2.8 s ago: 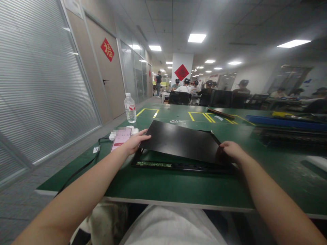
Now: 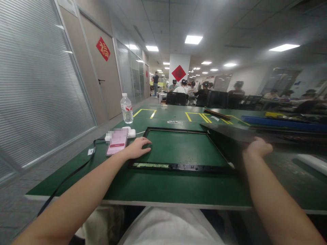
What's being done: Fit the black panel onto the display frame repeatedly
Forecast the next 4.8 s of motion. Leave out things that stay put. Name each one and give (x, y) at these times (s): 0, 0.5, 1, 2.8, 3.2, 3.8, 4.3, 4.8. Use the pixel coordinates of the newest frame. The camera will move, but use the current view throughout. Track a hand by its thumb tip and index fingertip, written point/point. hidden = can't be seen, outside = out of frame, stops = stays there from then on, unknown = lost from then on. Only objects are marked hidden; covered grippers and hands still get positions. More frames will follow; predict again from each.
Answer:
black panel: (231, 135) (235, 135) (234, 136) (188, 132) (174, 135) (174, 135) (175, 137) (177, 140)
left hand: (152, 149)/(152, 145) (152, 150)/(152, 146) (152, 151)/(152, 146) (143, 131)/(147, 125) (134, 128)/(138, 120) (140, 131)/(142, 124) (142, 133)/(143, 126) (145, 138)/(144, 131)
right hand: (253, 138)/(262, 140) (241, 142)/(247, 140) (238, 144)/(244, 142) (225, 135)/(225, 133) (215, 142)/(213, 139) (216, 140)/(214, 138) (220, 141)/(218, 140) (221, 142)/(221, 141)

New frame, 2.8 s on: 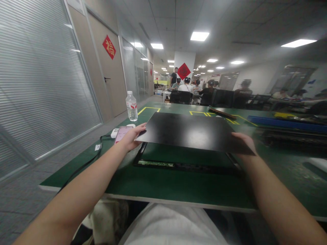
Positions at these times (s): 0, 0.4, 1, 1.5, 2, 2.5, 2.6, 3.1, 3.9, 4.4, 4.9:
black panel: (192, 131) (178, 134) (178, 134) (179, 136) (181, 139) (182, 140) stops
left hand: (147, 129)/(151, 123) (139, 125)/(143, 118) (145, 129)/(147, 121) (147, 131)/(148, 124) (149, 136)/(148, 129) (151, 138)/(149, 132) (150, 138)/(149, 133) stops
right hand: (231, 135)/(230, 133) (219, 142)/(218, 139) (221, 140)/(219, 138) (225, 141)/(223, 140) (226, 142)/(226, 142) unknown

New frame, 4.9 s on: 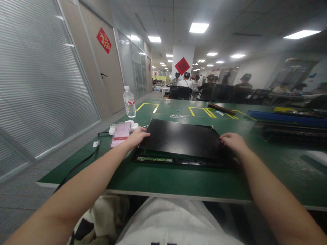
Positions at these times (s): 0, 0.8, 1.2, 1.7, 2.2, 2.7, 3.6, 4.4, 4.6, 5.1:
left hand: (151, 135)/(147, 131) (151, 138)/(147, 138) (150, 140)/(146, 140) (152, 141)/(146, 140) (153, 144)/(152, 138) (152, 156)/(157, 143) (150, 157)/(160, 144) (150, 142)/(152, 137) (147, 140)/(150, 137) (141, 141)/(151, 136)
right hand: (224, 140)/(219, 140) (224, 141)/(219, 140) (224, 141)/(220, 140) (223, 142)/(220, 140) (223, 140)/(219, 140) (216, 144)/(211, 142) (216, 144)/(211, 142) (221, 140)/(217, 139) (222, 142)/(219, 140) (222, 144)/(219, 143)

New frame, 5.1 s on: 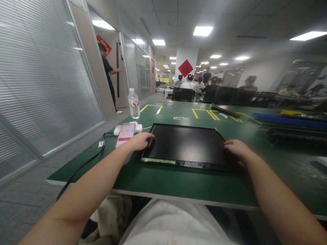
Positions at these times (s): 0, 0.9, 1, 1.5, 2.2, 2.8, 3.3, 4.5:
left hand: (144, 142)/(154, 138) (144, 143)/(151, 143) (144, 143)/(152, 143) (144, 142)/(153, 142) (145, 142)/(153, 137) (147, 141)/(153, 136) (148, 140)/(155, 130) (155, 131)/(150, 126)

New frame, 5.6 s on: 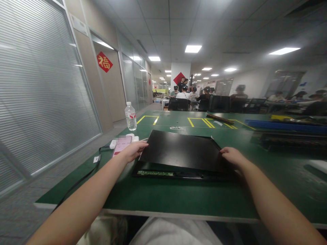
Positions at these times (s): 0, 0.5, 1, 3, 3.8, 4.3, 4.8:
black panel: (182, 150) (182, 149) (183, 144) (234, 143) (240, 142) stops
left hand: (150, 146)/(151, 144) (154, 146)/(154, 141) (154, 144)/(154, 134) (154, 157)/(154, 148) stops

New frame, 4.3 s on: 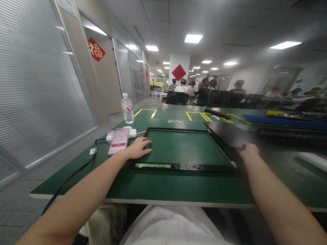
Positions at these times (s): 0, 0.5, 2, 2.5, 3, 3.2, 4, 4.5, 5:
black panel: (235, 135) (235, 136) (217, 129) (211, 127) (201, 128) (197, 128) (184, 126) (182, 138) (182, 140)
left hand: (152, 151)/(152, 144) (153, 151)/(151, 143) (153, 149)/(152, 142) (153, 146)/(152, 139) (148, 131)/(148, 131) (146, 129)/(147, 132) (145, 130)/(144, 124) (151, 140)/(146, 136) (153, 143)/(149, 137)
right hand: (241, 144)/(246, 141) (241, 144)/(245, 140) (230, 134)/(233, 131) (236, 130)/(238, 128) (241, 132)/(240, 127) (238, 132)/(236, 128) (221, 134)/(220, 129) (216, 140)/(214, 142) (216, 141)/(212, 142)

